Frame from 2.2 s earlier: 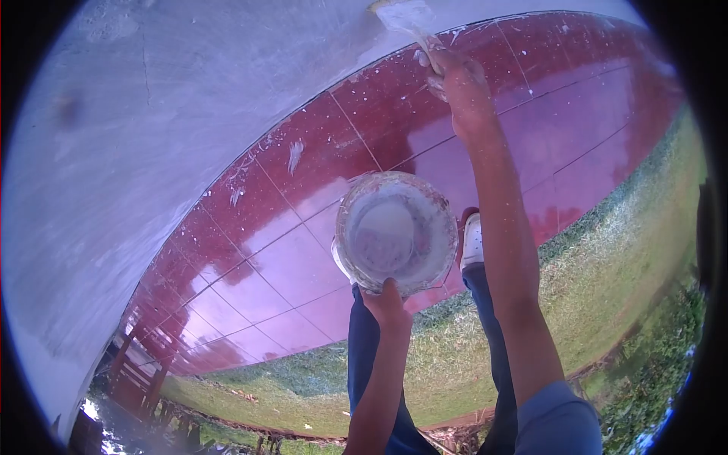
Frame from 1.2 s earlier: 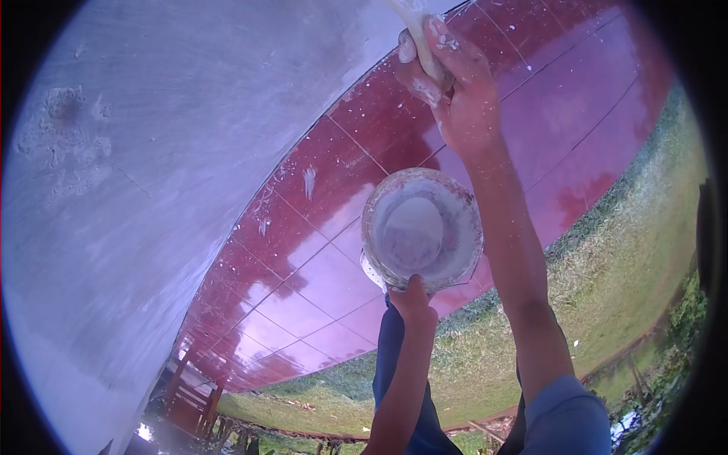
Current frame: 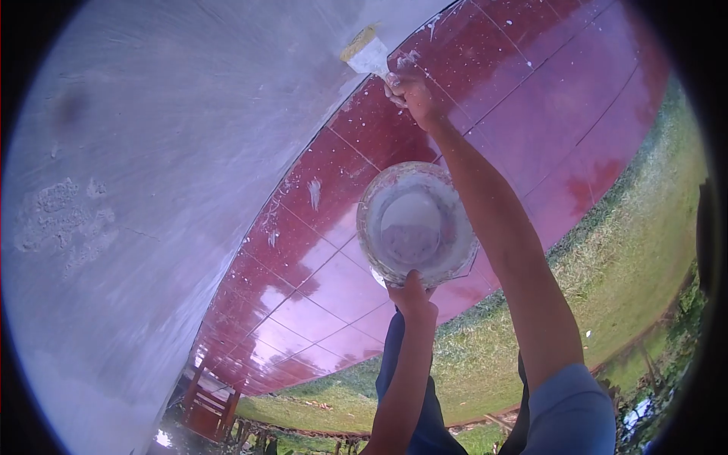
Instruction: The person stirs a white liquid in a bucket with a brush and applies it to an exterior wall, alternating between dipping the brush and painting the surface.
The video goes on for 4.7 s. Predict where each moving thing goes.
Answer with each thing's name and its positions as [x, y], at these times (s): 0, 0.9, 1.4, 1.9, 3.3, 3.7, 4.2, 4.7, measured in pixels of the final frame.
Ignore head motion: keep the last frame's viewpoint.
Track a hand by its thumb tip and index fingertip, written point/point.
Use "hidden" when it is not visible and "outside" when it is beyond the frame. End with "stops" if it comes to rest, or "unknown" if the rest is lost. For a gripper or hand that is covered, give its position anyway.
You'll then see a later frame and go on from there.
paint-stained bucket: [416, 225] [419, 226] [422, 231] [418, 233] [406, 234] [417, 224] [438, 209] [434, 210]
wide paintbrush: [371, 58] [385, 64] [444, 39] [379, 95] [330, 160] [436, 223] [420, 205] [417, 225]
left hand: [419, 274]/[395, 265] [420, 272]/[396, 263] [421, 275]/[399, 265] [419, 279]/[397, 271] [412, 276]/[390, 269] [418, 270]/[398, 263] [436, 264]/[415, 254] [437, 263]/[411, 255]
right hand: [389, 77]/[388, 94] [397, 84]/[398, 103] [458, 48]/[438, 59] [394, 108]/[391, 107] [354, 161]/[345, 160] [450, 223]/[449, 221] [425, 224]/[424, 211] [438, 229]/[429, 229]

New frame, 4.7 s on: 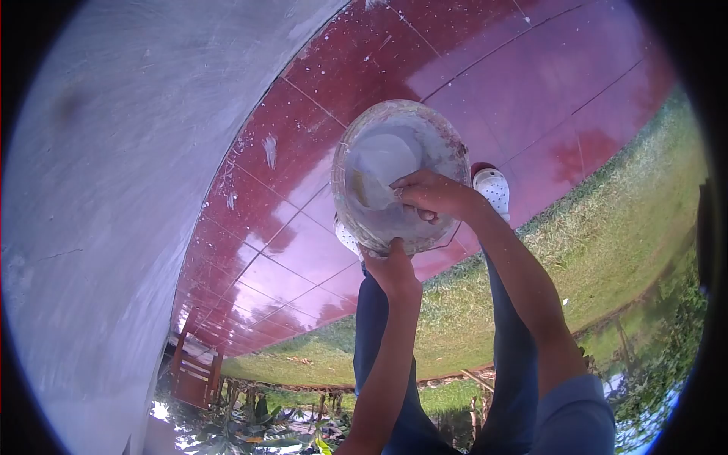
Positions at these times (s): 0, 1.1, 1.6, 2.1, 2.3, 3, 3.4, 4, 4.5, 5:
paint-stained bucket: [399, 173] [369, 181] [363, 183] [361, 183] [364, 180] [369, 183] [369, 187] [368, 192] [364, 196] [363, 200]
wide paintbrush: [378, 191] [349, 8] outside [300, 56] outside [326, 17] [308, 36] [333, 50] [309, 26] [323, 5]
left hand: [400, 237]/[372, 224] [377, 242]/[349, 229] [369, 241]/[346, 230] [370, 237]/[346, 230] [372, 235]/[348, 229] [377, 238]/[348, 226] [380, 241]/[350, 230] [379, 250]/[352, 237] [375, 252]/[348, 238] [371, 258]/[346, 244]
right hand: [403, 198]/[393, 195] [345, 24]/[342, 19] outside [324, 62]/[311, 54] outside [357, 21]/[345, 16] [313, 37]/[313, 41] [333, 51]/[333, 55] [335, 40]/[332, 52] outside

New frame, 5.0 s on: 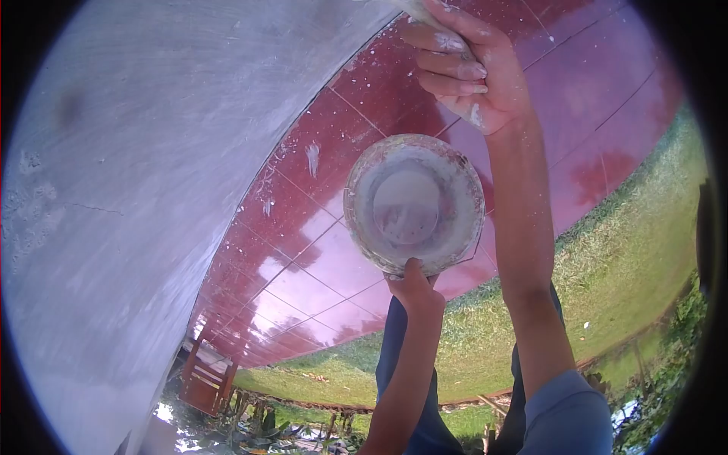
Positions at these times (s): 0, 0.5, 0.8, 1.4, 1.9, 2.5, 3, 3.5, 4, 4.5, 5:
paint-stained bucket: [413, 205] [408, 205] [408, 213] [386, 243] [376, 249] [390, 238] [427, 290] outside outside hidden hidden
wide paintbrush: [419, 11] [389, 52] outside [329, 76] [250, 17] hidden [463, 60] [673, 308] hidden hidden hidden
left hand: [420, 261]/[393, 248] [415, 264]/[392, 254] [412, 270]/[387, 258] [395, 294]/[377, 281] [387, 299]/[373, 287] [396, 287]/[376, 272] [417, 353]/[390, 329] outside outside unknown
right hand: [437, 2]/[414, 6] [394, 58]/[390, 65] outside [346, 84]/[350, 105] [283, 59]/[278, 74] unknown

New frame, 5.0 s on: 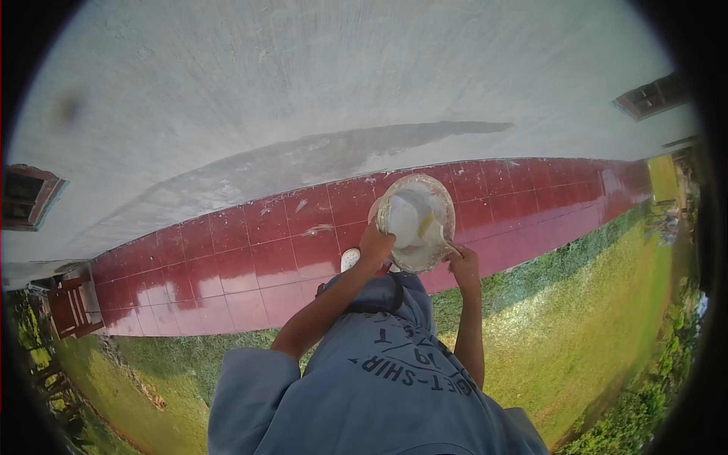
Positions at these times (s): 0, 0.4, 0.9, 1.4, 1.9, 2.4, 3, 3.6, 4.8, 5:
paint-stained bucket: [413, 222] [428, 211] [490, 209] [489, 218] [482, 216] [460, 209] [390, 211] [369, 228] [368, 234] [361, 232]
wide paintbrush: [433, 233] [447, 220] [491, 209] [486, 211] [491, 221] [507, 204] [456, 211] [396, 187] [373, 161] [366, 180]
left hand: [387, 239]/[381, 217] [406, 234]/[398, 208] [472, 232]/[459, 212] [479, 242]/[459, 225] [473, 241]/[451, 226] [451, 234]/[439, 215] [376, 215]/[369, 204] [360, 230]/[352, 223] [356, 238]/[350, 233] [356, 238]/[350, 233]
right hand: [450, 252]/[446, 244] [461, 215]/[461, 217] [499, 204]/[502, 206] [509, 208]/[504, 209] [514, 222]/[507, 219] [524, 228]/[512, 221] [458, 223]/[452, 221] [397, 194]/[394, 195] [375, 170]/[372, 169] [367, 182]/[365, 185]

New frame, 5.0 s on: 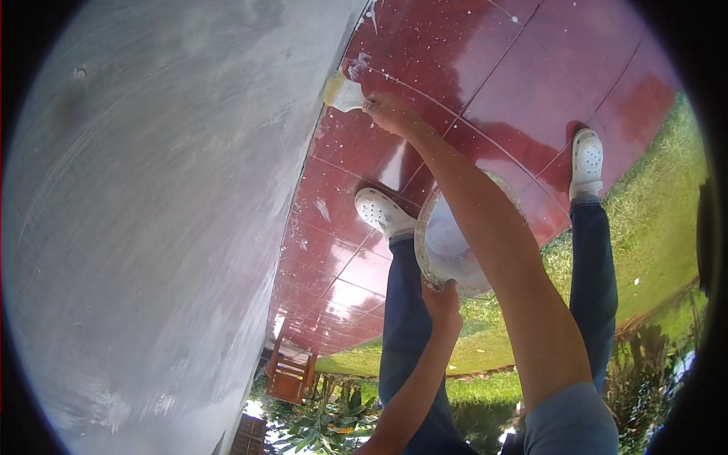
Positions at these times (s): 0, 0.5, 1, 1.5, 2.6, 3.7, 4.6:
paint-stained bucket: [455, 233] [472, 223] [474, 218] [475, 220] [457, 230] [463, 223] [467, 217]
wide paintbrush: [347, 96] [221, 201] [308, 111] [287, 113] [365, 71] outside [368, 13]
left hand: [455, 281]/[436, 264] [455, 278]/[437, 260] [454, 273]/[435, 259] [454, 278]/[433, 260] [454, 276]/[432, 255] [454, 274]/[431, 255] [451, 267]/[431, 246]
right hand: [355, 104]/[359, 107] [275, 215]/[269, 198] [319, 128]/[330, 138] [312, 115]/[311, 117] [378, 80]/[383, 85] outside/[330, 4] [397, 36]/[389, 46]

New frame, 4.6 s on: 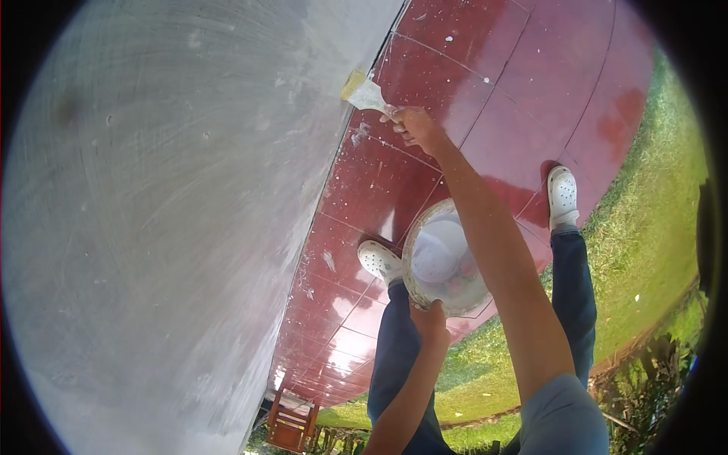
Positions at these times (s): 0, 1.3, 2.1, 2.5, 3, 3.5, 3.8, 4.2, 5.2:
wide paintbrush: [366, 94] [301, 65] [356, 111] [307, 91] [333, 114] [362, 141] [322, 150] [325, 167] [350, 184]
left hand: [439, 299]/[422, 284] [440, 299]/[418, 282] [437, 300]/[420, 285] [439, 299]/[421, 284] [441, 299]/[424, 284] [445, 303]/[429, 288] [447, 303]/[431, 287] [447, 301]/[431, 284] [436, 297]/[436, 288]
right hand: [388, 114]/[383, 122] [352, 89]/[358, 119] [368, 122]/[378, 126] [352, 124]/[337, 134] [376, 136]/[377, 154] [376, 153]/[381, 161] [359, 167]/[360, 186] [347, 176]/[344, 182] [355, 195]/[361, 201]

